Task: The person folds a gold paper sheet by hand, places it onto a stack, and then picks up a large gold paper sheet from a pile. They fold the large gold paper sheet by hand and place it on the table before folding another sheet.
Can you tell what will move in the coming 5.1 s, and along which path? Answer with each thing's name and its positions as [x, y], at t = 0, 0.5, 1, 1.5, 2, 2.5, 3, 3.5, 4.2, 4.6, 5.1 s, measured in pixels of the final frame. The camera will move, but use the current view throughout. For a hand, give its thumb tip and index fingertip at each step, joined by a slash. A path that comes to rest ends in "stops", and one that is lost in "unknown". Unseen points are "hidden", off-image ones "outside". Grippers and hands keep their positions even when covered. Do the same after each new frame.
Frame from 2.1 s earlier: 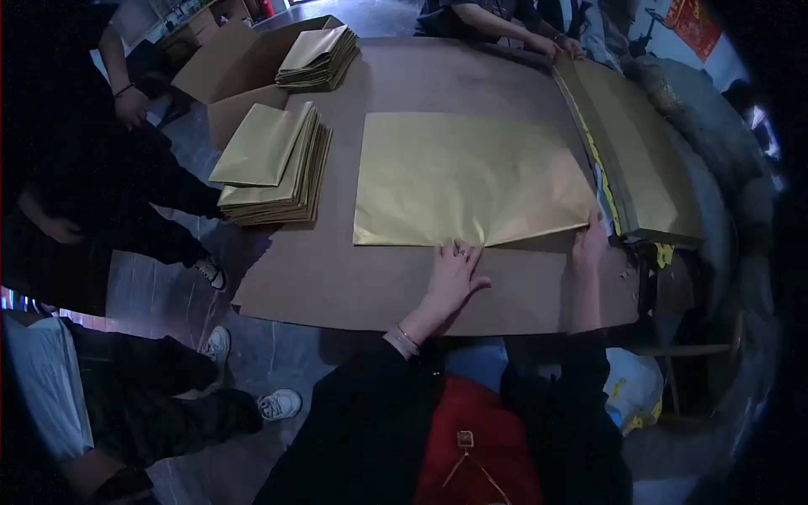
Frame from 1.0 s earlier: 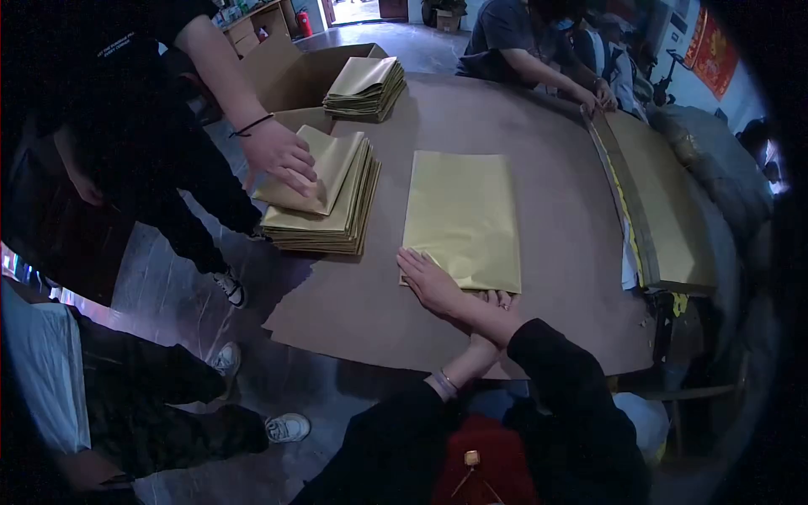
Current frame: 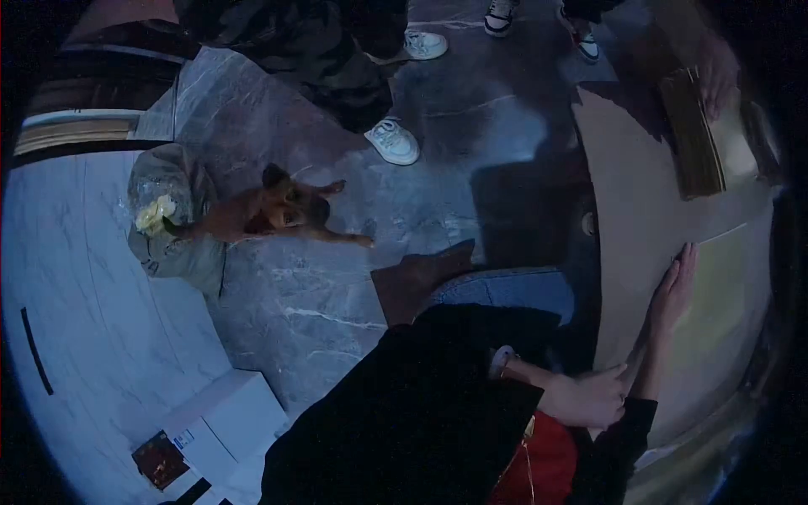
gold paper sheet: [712, 293] [709, 298] [712, 302] [717, 309] [719, 310] [717, 307] [711, 296] [716, 300] [719, 310] stops
left hand: [600, 415]/[612, 405] [598, 420]/[602, 409] [596, 416]/[605, 405] [592, 422]/[610, 408] [617, 403]/[635, 391] [661, 294]/[675, 265] [667, 404]/[679, 388] [650, 397]/[663, 383] [663, 323]/[670, 309] [656, 288]/[673, 267] [654, 287]/[669, 264]
right hand: [679, 262]/[689, 243] [677, 263]/[688, 244] [678, 262]/[689, 244] [677, 265]/[690, 246] [675, 267]/[691, 249] [674, 265]/[691, 249] [673, 260]/[684, 241] [676, 263]/[688, 244] [673, 266]/[691, 248] [670, 275]/[690, 257] [668, 277]/[688, 259]

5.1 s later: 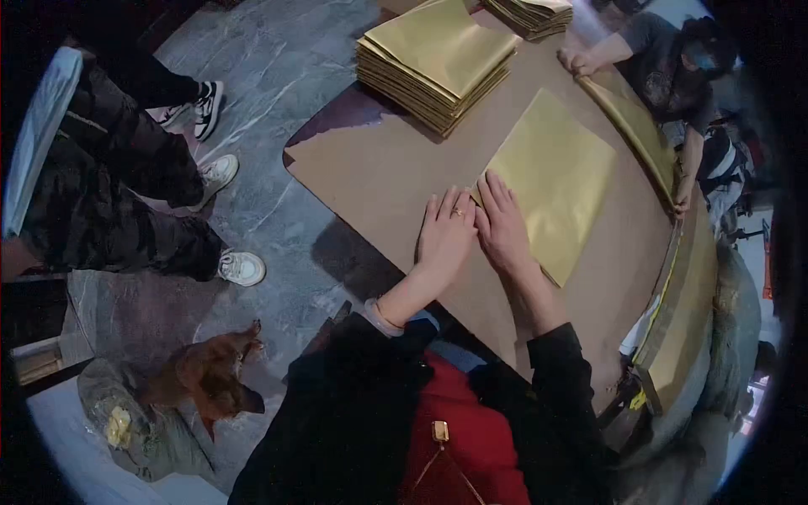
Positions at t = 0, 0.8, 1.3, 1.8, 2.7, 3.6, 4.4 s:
left hand: [472, 229]/[468, 200] [469, 230]/[478, 201] [474, 231]/[478, 197] [473, 232]/[476, 200] [475, 232]/[486, 199] [543, 264]/[546, 249] [551, 272]/[554, 261]
right hand: [477, 210]/[483, 179] [479, 209]/[485, 180] [480, 210]/[487, 180] [505, 263]/[521, 235] [543, 295]/[561, 274] [542, 295]/[557, 273] [593, 223]/[597, 202]

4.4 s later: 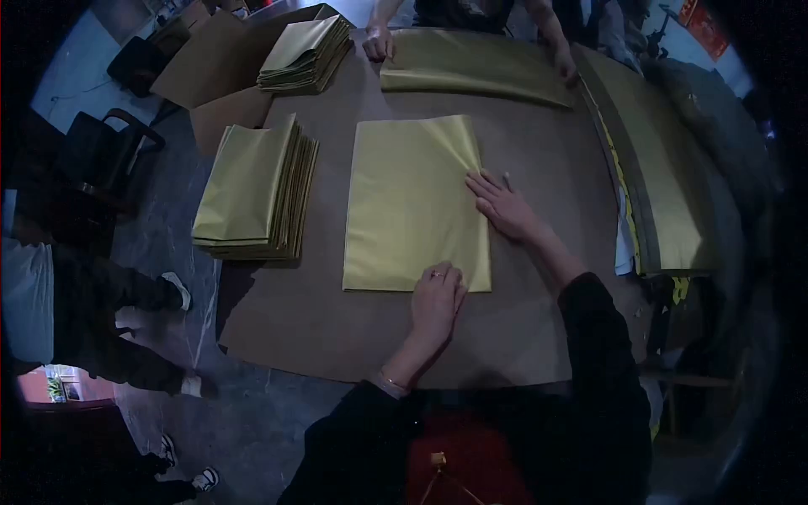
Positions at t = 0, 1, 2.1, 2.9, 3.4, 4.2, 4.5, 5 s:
gold paper sheet: [415, 202] [425, 206] [480, 310] [476, 308] [472, 309] stops
left hand: [463, 288]/[456, 278] [490, 300]/[483, 288] [396, 279]/[383, 244] [398, 273]/[382, 238] [396, 271]/[378, 237] [396, 271]/[379, 238] [413, 305]/[407, 274] [394, 334]/[387, 303]
right hand: [480, 202]/[472, 179] [470, 131]/[483, 132] [564, 258]/[569, 248] [550, 241]/[548, 245] [548, 242]/[552, 246] [546, 282]/[565, 261] [433, 317]/[446, 286] [425, 321]/[436, 290]

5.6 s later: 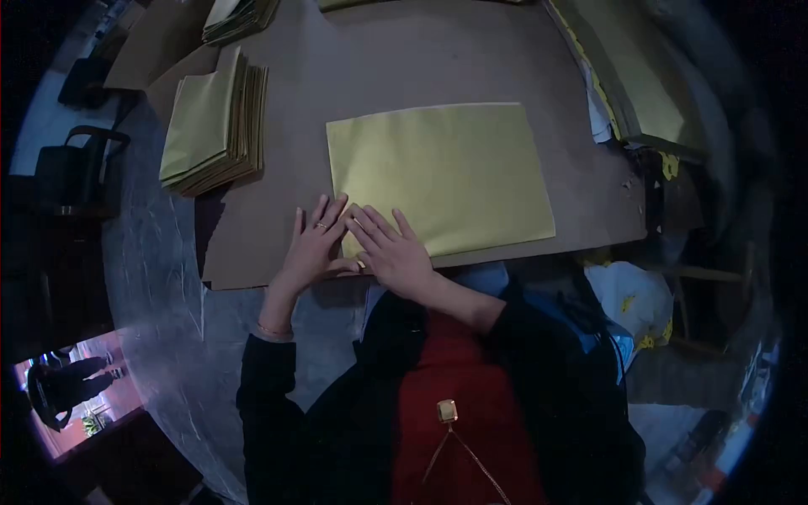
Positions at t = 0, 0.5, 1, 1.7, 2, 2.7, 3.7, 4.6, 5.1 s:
gold paper sheet: [442, 181] [438, 183] [450, 181] [408, 164] [426, 201] [424, 163] [425, 144] stops
right hand: [363, 255]/[355, 219] [533, 235]/[541, 202] [454, 278]/[461, 234] [432, 266]/[409, 226] [489, 241]/[469, 214] [503, 206]/[496, 201] [490, 154]/[506, 163] [491, 156]/[489, 131] [491, 156]/[490, 132]

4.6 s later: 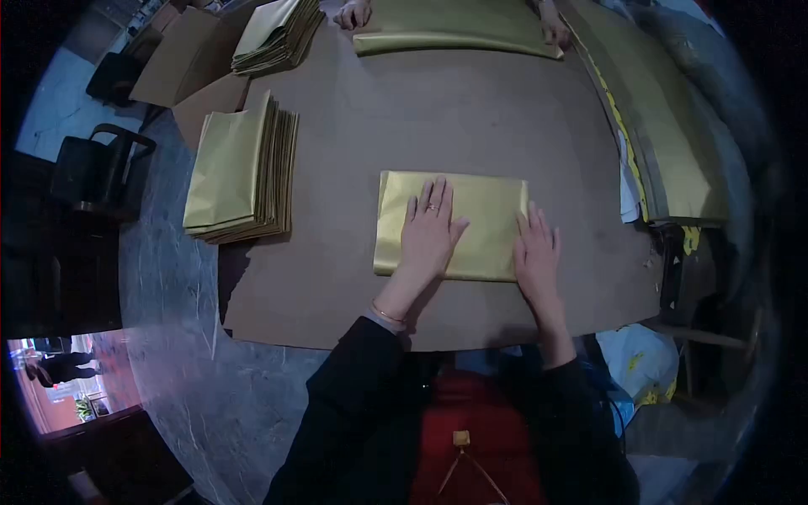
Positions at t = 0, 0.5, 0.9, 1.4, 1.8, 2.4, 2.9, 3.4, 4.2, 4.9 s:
left hand: [463, 223]/[447, 186] [464, 219]/[447, 183] [464, 219]/[446, 183] [467, 212]/[449, 177] [466, 209]/[446, 175] [462, 210]/[440, 175] [459, 208]/[427, 172] [464, 202]/[447, 169] [425, 189]/[393, 166] [423, 189]/[387, 170]
right hand: [520, 241]/[521, 213] [520, 241]/[522, 215] [521, 241]/[522, 213] [522, 242]/[523, 213] [506, 210]/[519, 183] stops

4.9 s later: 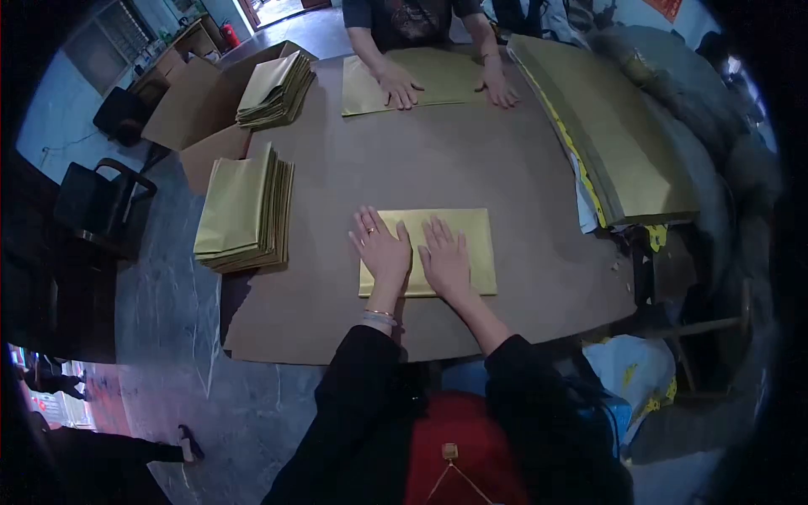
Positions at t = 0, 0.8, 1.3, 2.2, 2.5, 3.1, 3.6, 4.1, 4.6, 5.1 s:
gold paper sheet: [427, 252] [422, 253] [424, 254] [431, 253] [431, 255] [432, 254] [207, 195] [233, 204] stops
left hand: [398, 223]/[367, 209] [438, 255]/[437, 229] [398, 243]/[386, 222] [387, 241]/[373, 222] [379, 257]/[369, 238] [433, 287]/[423, 277] [179, 218]/[181, 220] [203, 215]/[208, 223] [194, 209]/[179, 211] [327, 155]/[323, 128]
right hand: [427, 247]/[432, 220] [467, 238]/[480, 212] [458, 237]/[472, 211] [505, 250]/[491, 226] [509, 228]/[496, 223] [461, 238]/[475, 229] [479, 266]/[485, 271] [480, 270]/[481, 271] [480, 273]/[482, 271] [616, 222]/[626, 210]

